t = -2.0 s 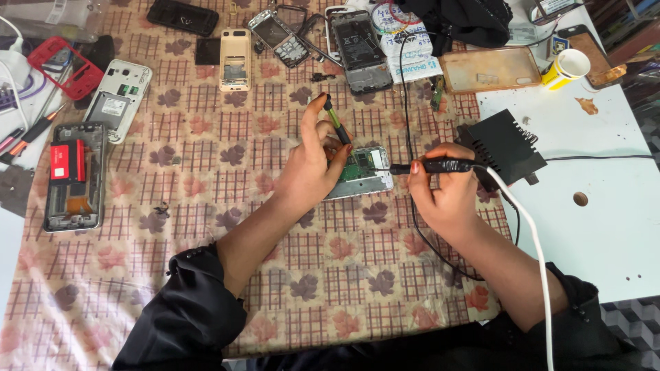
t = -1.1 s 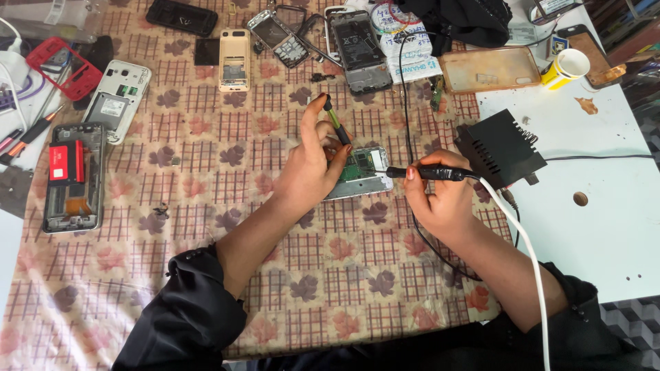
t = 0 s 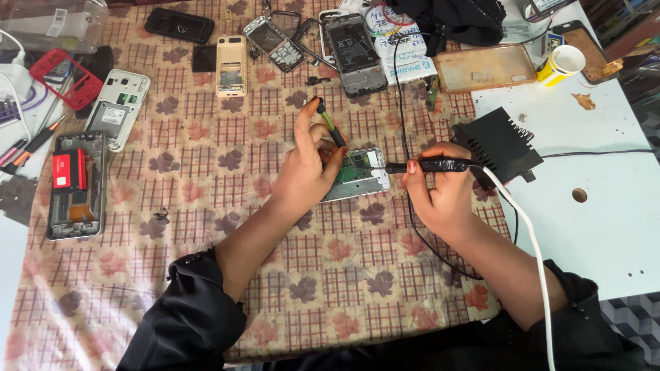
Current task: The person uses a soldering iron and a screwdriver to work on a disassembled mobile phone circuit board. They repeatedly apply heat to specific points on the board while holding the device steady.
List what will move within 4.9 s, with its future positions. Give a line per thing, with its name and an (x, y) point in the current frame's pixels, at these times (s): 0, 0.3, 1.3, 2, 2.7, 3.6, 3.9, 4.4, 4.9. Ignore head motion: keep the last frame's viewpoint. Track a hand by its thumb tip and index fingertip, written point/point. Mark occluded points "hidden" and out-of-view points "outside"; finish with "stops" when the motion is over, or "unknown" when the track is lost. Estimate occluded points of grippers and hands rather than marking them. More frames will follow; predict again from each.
right hand: (412, 165)/(429, 154) (409, 164)/(427, 156) (408, 169)/(425, 160) (406, 171)/(423, 162) (406, 169)/(425, 161) (408, 170)/(424, 161) (405, 172)/(418, 167) (407, 172)/(424, 161) (407, 173)/(423, 162)

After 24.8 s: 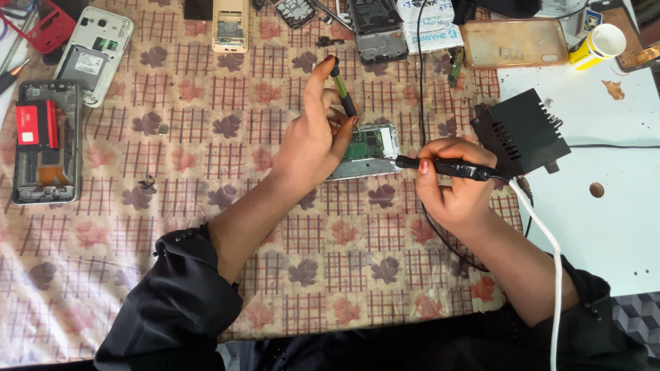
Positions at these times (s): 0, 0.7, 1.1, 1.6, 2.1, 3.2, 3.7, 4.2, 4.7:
right hand: (424, 160)/(450, 151) (419, 161)/(440, 155) stops

